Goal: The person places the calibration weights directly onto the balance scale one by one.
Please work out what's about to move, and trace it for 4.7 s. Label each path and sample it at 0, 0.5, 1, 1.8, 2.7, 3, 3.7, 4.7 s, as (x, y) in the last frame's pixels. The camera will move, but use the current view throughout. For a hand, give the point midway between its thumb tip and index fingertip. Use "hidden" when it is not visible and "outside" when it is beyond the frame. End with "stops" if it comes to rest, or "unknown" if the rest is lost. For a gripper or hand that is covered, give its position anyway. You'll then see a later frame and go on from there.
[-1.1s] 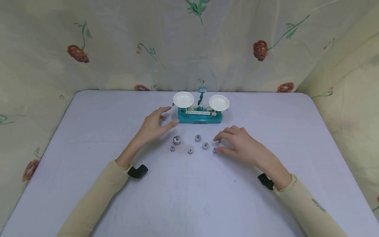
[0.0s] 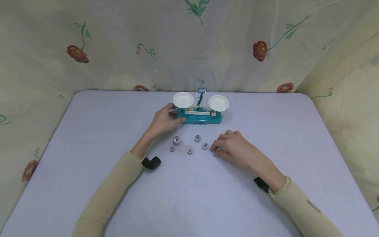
small silver calibration weight: (215, 150) (215, 150) (215, 150) (215, 149) (213, 129) (217, 116) (218, 108) (216, 103)
right hand: (216, 151) (216, 151) (216, 151) (216, 150) (214, 131) (217, 119) (219, 110) (217, 105)

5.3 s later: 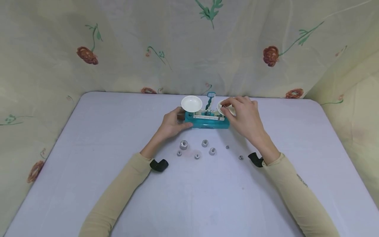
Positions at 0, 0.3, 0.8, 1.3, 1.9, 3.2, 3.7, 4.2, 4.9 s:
right hand: (224, 108) (224, 108) (223, 108) (223, 108) (225, 109) (214, 132) (209, 140) (207, 142) (207, 142)

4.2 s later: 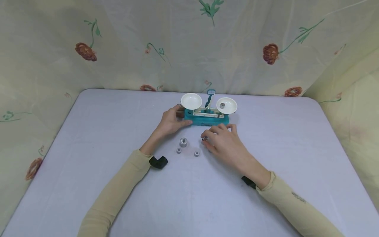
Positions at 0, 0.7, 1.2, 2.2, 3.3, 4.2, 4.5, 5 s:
medium silver calibration weight: (205, 140) (205, 140) (205, 140) (206, 138) (213, 126) (223, 114) (226, 110) (227, 107)
right hand: (207, 140) (206, 140) (206, 141) (207, 139) (215, 127) (222, 116) (226, 111) (226, 109)

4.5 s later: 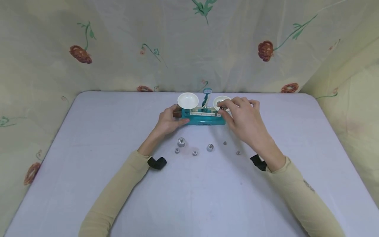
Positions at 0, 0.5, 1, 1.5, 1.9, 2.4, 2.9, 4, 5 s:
right hand: (222, 110) (223, 108) (221, 108) (221, 108) (221, 108) (221, 108) (220, 108) (219, 116) (210, 134)

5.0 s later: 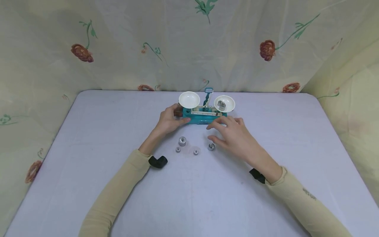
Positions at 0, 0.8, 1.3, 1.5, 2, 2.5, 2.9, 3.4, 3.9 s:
right hand: (211, 134) (210, 141) (213, 146) (212, 147) (213, 147) (213, 147) (214, 147) (215, 145) (216, 142)

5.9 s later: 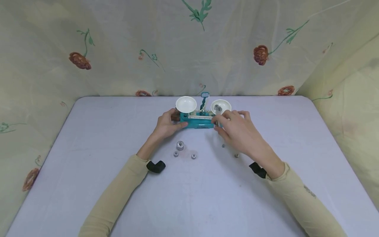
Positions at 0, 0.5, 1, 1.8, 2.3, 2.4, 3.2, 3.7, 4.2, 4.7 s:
medium silver calibration weight: (217, 124) (218, 120) (220, 113) (224, 106) stops
right hand: (217, 125) (218, 122) (220, 115) (224, 108) (225, 106) (225, 105) (224, 106) (223, 107) (224, 106) (227, 106)

